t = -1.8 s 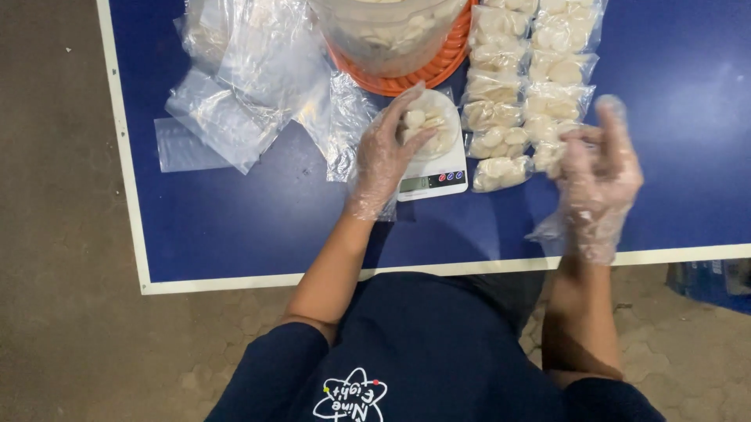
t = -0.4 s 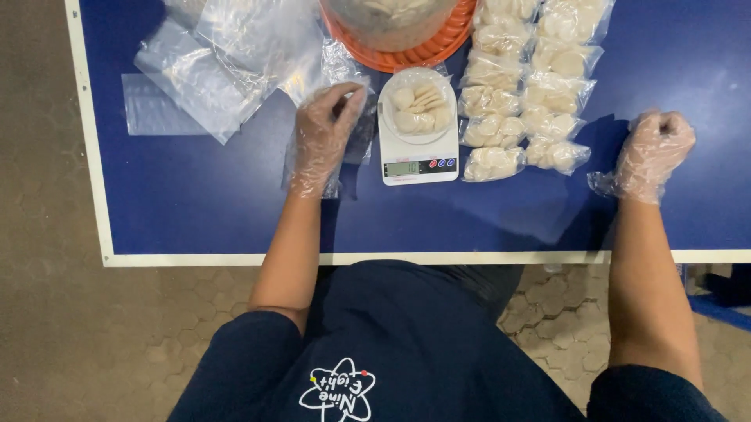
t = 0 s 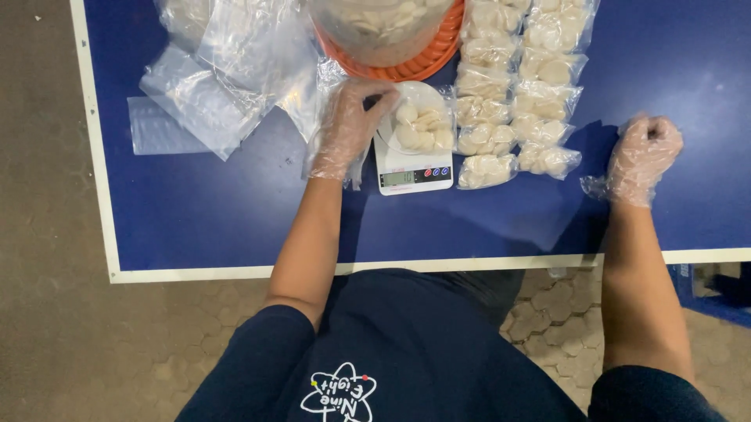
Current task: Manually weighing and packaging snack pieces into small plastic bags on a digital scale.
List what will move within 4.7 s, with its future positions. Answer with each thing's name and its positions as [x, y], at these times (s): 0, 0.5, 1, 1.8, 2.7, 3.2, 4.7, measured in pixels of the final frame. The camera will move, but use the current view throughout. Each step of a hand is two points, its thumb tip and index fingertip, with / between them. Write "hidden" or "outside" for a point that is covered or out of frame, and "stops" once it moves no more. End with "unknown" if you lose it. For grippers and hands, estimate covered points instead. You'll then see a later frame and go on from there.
small clear plastic bag of white snack pieces: [422, 124] [425, 135] [384, 116] [401, 170] [395, 187] [392, 177] [333, 141]
left hand: [398, 94]/[397, 86] [417, 161]/[424, 116] [398, 140]/[400, 102] [374, 151]/[392, 118] [405, 170]/[402, 152] [390, 162]/[395, 148] [328, 125]/[340, 131]
right hand: [650, 124]/[644, 146] [648, 121]/[641, 148] [687, 159]/[658, 160] [464, 163]/[479, 169] [403, 201]/[416, 192] [399, 210]/[397, 186] [358, 1]/[356, 5]

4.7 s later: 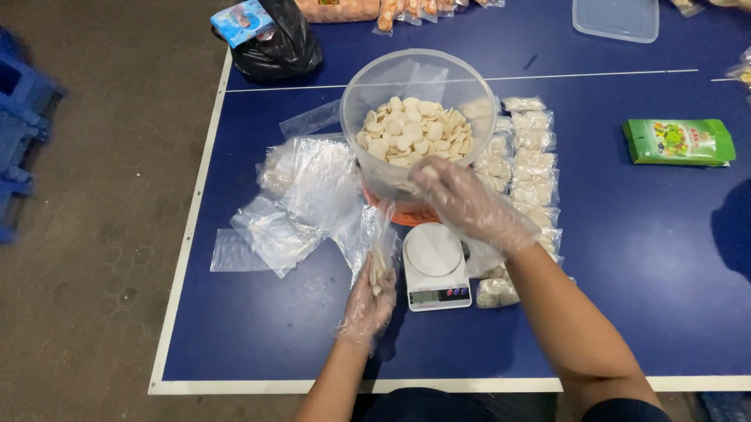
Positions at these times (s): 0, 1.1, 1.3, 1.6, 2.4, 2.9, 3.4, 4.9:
small clear plastic bag of white snack pieces: [379, 265] [381, 248] [400, 252] [427, 267] [439, 250] [446, 252] [459, 254] [441, 254]
left hand: [374, 254]/[382, 259] [374, 240]/[387, 234] [393, 253]/[401, 245] [421, 254]/[421, 240] [435, 243]/[436, 236] [449, 239]/[453, 227] [465, 270]/[465, 232] [441, 252]/[439, 243]
right hand: [415, 181]/[411, 182] [424, 249]/[436, 218] [408, 263]/[415, 248] [432, 265]/[433, 257] [441, 244]/[448, 233] [448, 248]/[444, 219] [466, 235]/[466, 222] [546, 259]/[541, 252]

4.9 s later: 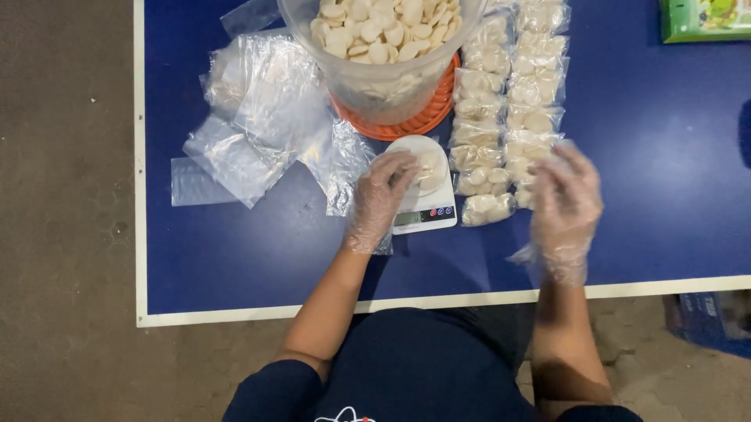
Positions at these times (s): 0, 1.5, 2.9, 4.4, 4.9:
small clear plastic bag of white snack pieces: [420, 172] [416, 169] [416, 169] [402, 203] [358, 180]
left hand: [419, 171]/[417, 160] [324, 175]/[330, 202] [368, 169]/[360, 160] [401, 213]/[388, 203] [355, 187]/[340, 187]
right hand: [540, 172]/[534, 165] [571, 195]/[584, 174] [568, 199]/[577, 182] [606, 206]/[603, 198] unknown

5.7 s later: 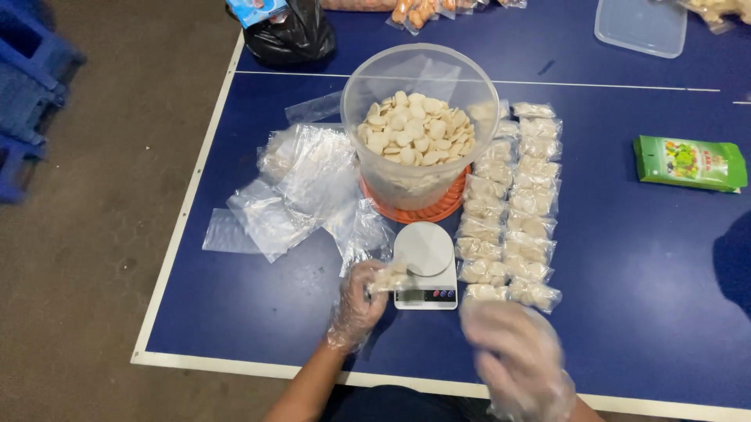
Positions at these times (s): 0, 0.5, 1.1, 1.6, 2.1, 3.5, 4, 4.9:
small clear plastic bag of white snack pieces: [390, 279] [432, 316] [437, 316] [402, 272] [360, 245] [366, 236] [370, 237] [371, 246]
left hand: [381, 283]/[377, 277] [418, 318]/[415, 295] [437, 326]/[442, 321] [391, 277]/[407, 268] [343, 252]/[353, 241] [351, 241]/[360, 233] [352, 242]/[361, 233] [355, 239]/[367, 244]
right hand: [484, 366]/[494, 350] [459, 299]/[451, 293] [448, 286]/[449, 289] [477, 259]/[473, 259] [597, 161]/[605, 154] [558, 102]/[556, 101] [610, 173]/[607, 165] [466, 310]/[497, 279]

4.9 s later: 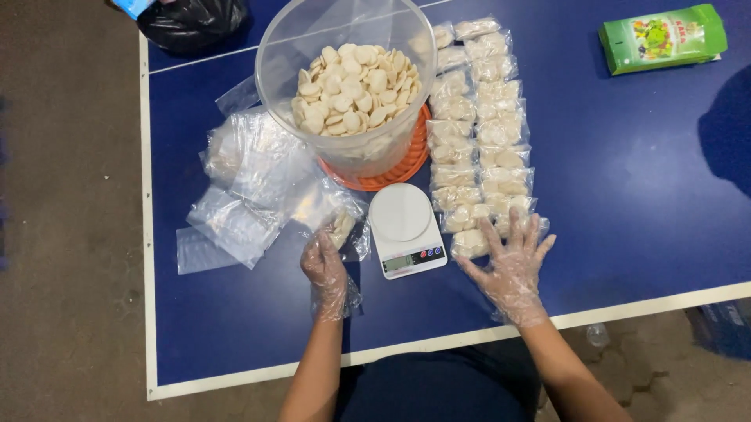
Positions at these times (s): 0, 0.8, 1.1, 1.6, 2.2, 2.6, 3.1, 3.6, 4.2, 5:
small clear plastic bag of white snack pieces: [340, 226] [369, 235] [400, 268] [415, 247] [417, 255] [413, 257] [415, 220] [375, 193] [359, 196] [367, 202]
left hand: [321, 224]/[337, 225] [352, 238]/[360, 234] [390, 274]/[400, 260] [399, 243]/[404, 239] [414, 242]/[412, 240] [411, 251]/[413, 248] [410, 209]/[407, 206] [367, 183]/[370, 179] [357, 190]/[367, 179] [371, 215]/[372, 178]
right hand: [457, 260]/[481, 221] [453, 233]/[475, 203] [406, 272]/[410, 250] [401, 257]/[399, 238] [421, 245]/[412, 233] [419, 257]/[413, 237] [419, 221]/[420, 203] [375, 185]/[377, 171] [380, 199]/[374, 181] [389, 193]/[383, 181]

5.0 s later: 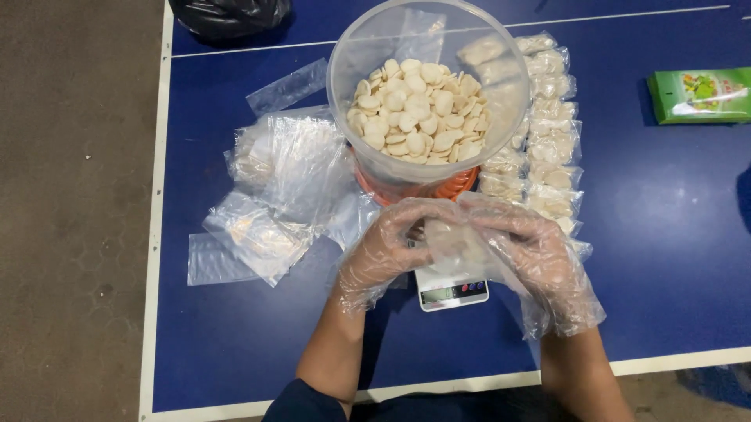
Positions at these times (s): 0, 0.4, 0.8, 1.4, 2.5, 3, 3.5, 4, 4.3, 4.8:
small clear plastic bag of white snack pieces: [449, 240] [452, 233] [454, 221] [455, 226] [453, 214] [447, 205] [456, 213] [454, 215] [462, 216] [457, 228]
left hand: [461, 259]/[458, 215] [457, 249]/[454, 207] [443, 233]/[446, 205] [458, 235]/[459, 206] [460, 227]/[444, 206] [435, 196]/[431, 185] [439, 194]/[444, 194] [429, 187]/[448, 194] [441, 212]/[450, 204] [448, 242]/[451, 236]
right hand: [474, 234]/[465, 218] [497, 247]/[488, 226] [503, 257]/[527, 164] [461, 260]/[454, 225] [450, 224]/[454, 191] [453, 228]/[475, 172] [441, 229]/[453, 190] [457, 226]/[471, 200] [459, 224]/[476, 200] [456, 243]/[454, 200]

